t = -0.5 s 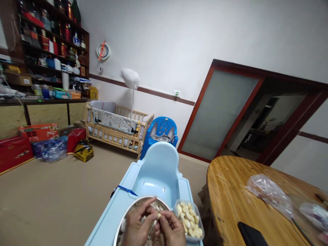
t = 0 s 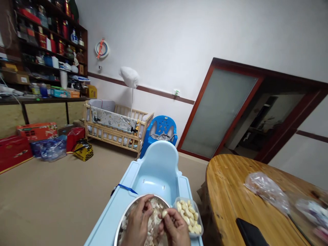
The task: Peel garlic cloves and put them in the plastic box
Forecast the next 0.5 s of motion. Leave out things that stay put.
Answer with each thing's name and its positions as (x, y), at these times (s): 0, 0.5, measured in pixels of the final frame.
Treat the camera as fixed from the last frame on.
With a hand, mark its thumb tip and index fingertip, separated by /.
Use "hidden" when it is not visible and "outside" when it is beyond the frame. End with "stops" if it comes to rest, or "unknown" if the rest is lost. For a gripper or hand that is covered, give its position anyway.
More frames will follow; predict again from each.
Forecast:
left hand: (149, 206)/(154, 197) (147, 215)/(150, 206)
right hand: (165, 214)/(163, 215) (192, 218)/(188, 216)

